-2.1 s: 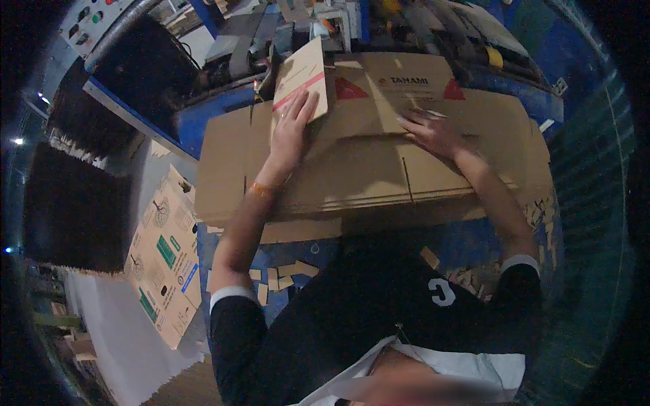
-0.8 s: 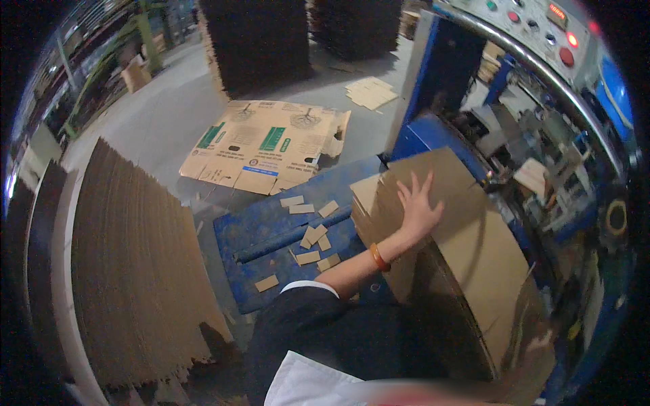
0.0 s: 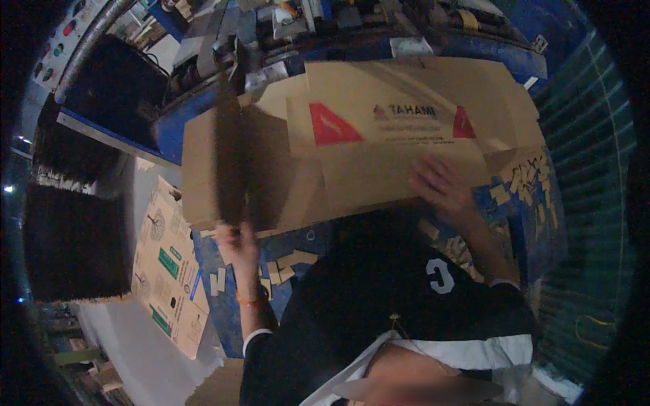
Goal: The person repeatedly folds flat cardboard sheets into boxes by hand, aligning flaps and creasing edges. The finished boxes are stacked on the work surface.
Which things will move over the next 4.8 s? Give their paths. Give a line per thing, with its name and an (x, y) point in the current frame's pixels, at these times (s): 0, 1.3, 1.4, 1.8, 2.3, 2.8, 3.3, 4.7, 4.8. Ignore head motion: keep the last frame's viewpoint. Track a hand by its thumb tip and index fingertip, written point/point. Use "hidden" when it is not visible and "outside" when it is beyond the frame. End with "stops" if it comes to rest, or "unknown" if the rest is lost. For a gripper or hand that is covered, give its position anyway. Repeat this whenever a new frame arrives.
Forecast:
TAHAMI cardboard box blank: (350, 142) (357, 147) (355, 145) (346, 142) (354, 143) (357, 139) (362, 130) hidden hidden
TAHAMI cardboard box blank: (200, 167) (200, 167) (200, 167) (200, 167) (200, 167) (200, 167) (200, 167) (383, 130) (375, 123)
left hand: (245, 218)/(238, 203) (300, 211)/(302, 183) (291, 201)/(283, 173) (243, 138)/(244, 141) (245, 137)/(247, 140) (248, 134)/(242, 136) (308, 193)/(305, 154) (161, 187)/(142, 197) (152, 184)/(139, 188)
right hand: (431, 192)/(415, 178) (334, 137)/(336, 142) (310, 130)/(315, 135) (306, 127)/(308, 128) (307, 130)/(310, 133) (332, 143)/(342, 142) (429, 178)/(436, 139) (504, 125)/(523, 122) (509, 120)/(528, 121)

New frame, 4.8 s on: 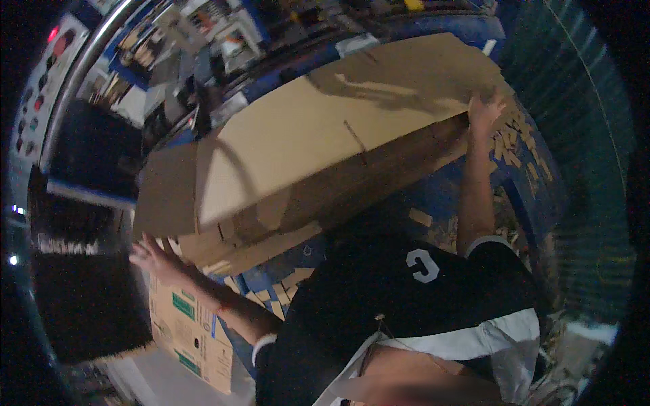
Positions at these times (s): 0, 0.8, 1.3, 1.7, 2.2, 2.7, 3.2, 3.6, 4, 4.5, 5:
TAHAMI cardboard box blank: (325, 132) (335, 155) (300, 90) (287, 51) hidden hidden hidden hidden hidden hidden hidden
TAHAMI cardboard box blank: (335, 186) (335, 186) (335, 186) (335, 186) (297, 140) (310, 132) (339, 156) (331, 148) (292, 75) hidden hidden
TAHAMI cardboard box blank: hidden hidden hidden hidden hidden (197, 202) (197, 202) (197, 202) (197, 202) (197, 202) (322, 127)
left hand: (146, 234)/(135, 240) (281, 225)/(291, 195) (236, 144)/(232, 116) (240, 128)/(202, 113) (173, 236)/(163, 257) (166, 224)/(161, 218) (267, 229)/(260, 203) (277, 216)/(283, 187) (229, 114)/(222, 91) (184, 237)/(171, 257) (157, 241)/(141, 251)
right hand: (474, 89)/(493, 84) (407, 200)/(390, 185) (338, 114)/(331, 88) (319, 82)/(313, 63) (467, 98)/(484, 92) (488, 68)/(501, 63) (419, 191)/(403, 189) (403, 178)/(385, 168) (320, 93)/(315, 82) (428, 84)/(451, 66) (469, 92)/(492, 84)

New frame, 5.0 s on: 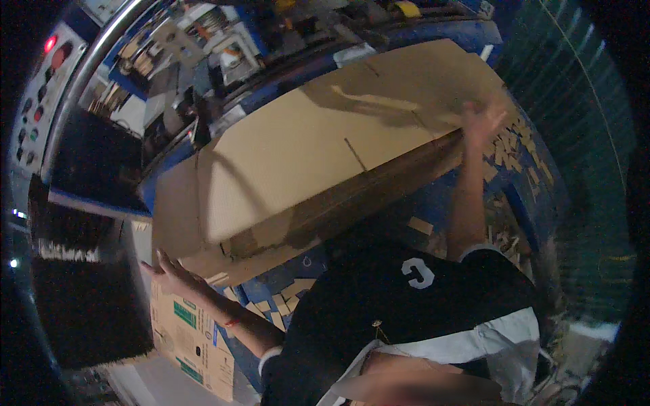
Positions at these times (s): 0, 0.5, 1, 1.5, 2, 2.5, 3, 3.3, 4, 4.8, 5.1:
TAHAMI cardboard box blank: (320, 142) (314, 171) (327, 169) (303, 151) (309, 149) (302, 142) (294, 119) (285, 75) hidden hidden hidden
TAHAMI cardboard box blank: (335, 198) (335, 198) (335, 198) (335, 198) (335, 198) (335, 198) (335, 198) (335, 198) (335, 198) (317, 170) (335, 166)
left hand: (159, 253)/(143, 263) (198, 256)/(190, 246) (279, 240)/(285, 210) (289, 214)/(280, 187) (226, 165)/(235, 175) (232, 162)/(227, 169) (250, 184)/(241, 157) (225, 120)/(205, 105) (184, 243)/(170, 261) (208, 255)/(196, 243) (274, 238)/(289, 209)
right hand: (468, 100)/(491, 92) (465, 125)/(474, 102) (402, 202)/(390, 195) (279, 137)/(288, 146) (270, 145)/(277, 150) (364, 160)/(355, 127) (381, 131)/(374, 105) (334, 85)/(330, 66) (442, 110)/(462, 103) (446, 169)/(438, 145) (409, 203)/(394, 196)

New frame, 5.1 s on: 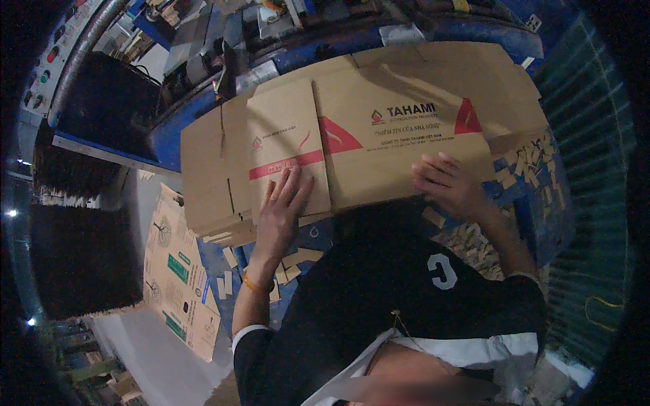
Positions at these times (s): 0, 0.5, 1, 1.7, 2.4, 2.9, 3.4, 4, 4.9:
TAHAMI cardboard box blank: (364, 140) (336, 75) (320, 28) hidden hidden hidden hidden hidden hidden
TAHAMI cardboard box blank: (213, 162) (213, 162) (213, 162) (338, 110) (367, 142) (356, 106) (324, 53) (298, 9) hidden
TAHAMI cardboard box blank: hidden hidden hidden (211, 166) (211, 166) (211, 166) (211, 166) (211, 166) (350, 123)
left hand: (289, 203)/(310, 176) (264, 118)/(262, 90) (225, 129)/(185, 132) (154, 203)/(142, 214) (284, 207)/(296, 177) (272, 180)/(285, 152) (259, 106)/(264, 80) (206, 203)/(180, 221) (185, 195)/(179, 185)
right hand: (432, 192)/(419, 182) (390, 105)/(375, 90) (382, 75)/(379, 50) (499, 101)/(517, 100) (446, 191)/(434, 174) (432, 140)/(418, 127) (393, 81)/(378, 71) (483, 102)/(502, 102) (519, 95)/(536, 87)

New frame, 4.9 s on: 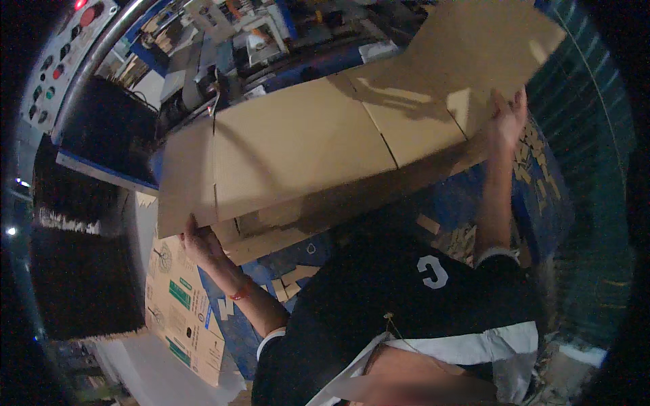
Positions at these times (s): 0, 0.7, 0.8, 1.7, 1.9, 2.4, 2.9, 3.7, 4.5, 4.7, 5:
TAHAMI cardboard box blank: (335, 137) (343, 152) (342, 152) (333, 123) (328, 123) (324, 106) (295, 51) hidden hidden hidden hidden
TAHAMI cardboard box blank: (345, 196) (345, 196) (345, 196) (345, 196) (345, 196) (345, 196) (345, 196) (345, 196) (331, 137) (329, 132) (327, 125)
left hand: (185, 215)/(179, 206) (286, 222)/(299, 195) (285, 221)/(298, 195) (266, 176)/(236, 147) (265, 173)/(237, 148) (255, 174)/(250, 137) (259, 91)/(229, 79) (222, 207)/(193, 227) (193, 232)/(180, 239) (179, 238)/(166, 245) (176, 228)/(157, 229)
right hand: (495, 93)/(512, 83) (422, 188)/(410, 177) (421, 185)/(409, 175) (419, 71)/(417, 72) (418, 72)/(416, 71) (420, 129)/(413, 98) (377, 73)/(376, 55) (473, 108)/(487, 109) (493, 96)/(495, 92) (497, 95)/(500, 94) (484, 85)/(493, 78)

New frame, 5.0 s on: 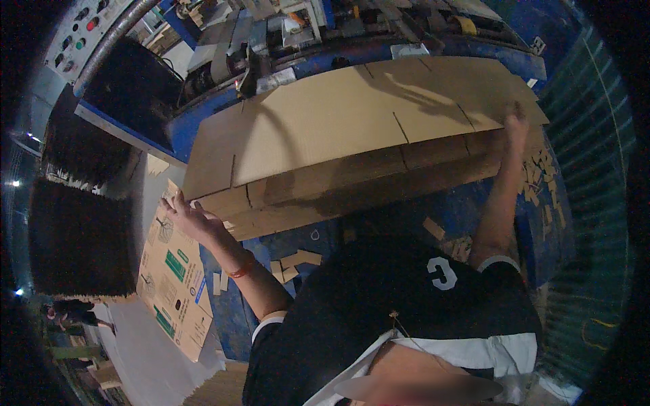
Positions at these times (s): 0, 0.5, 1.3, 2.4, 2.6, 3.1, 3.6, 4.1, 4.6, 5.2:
TAHAMI cardboard box blank: (350, 114) (344, 115) (366, 141) (349, 60) (341, 37) hidden hidden hidden hidden hidden
TAHAMI cardboard box blank: (361, 167) (361, 167) (361, 167) (361, 167) (361, 167) (361, 167) (361, 117) (357, 134) (371, 143) (349, 59)
left hand: (185, 192)/(166, 191) (195, 180)/(174, 189) (251, 200)/(244, 185) (272, 87)/(265, 64) (273, 107)/(245, 85) (207, 186)/(183, 202) (160, 214)/(164, 208) (212, 190)/(208, 181) (301, 200)/(317, 178) (270, 89)/(266, 68)
right hand: (506, 101)/(515, 97) (507, 100)/(522, 97) (445, 187)/(438, 168) (364, 80)/(360, 69) (374, 74)/(380, 58) (524, 126)/(533, 129) (535, 115)/(550, 121) (500, 143)/(509, 120) (436, 194)/(423, 182) (375, 81)/(369, 69)

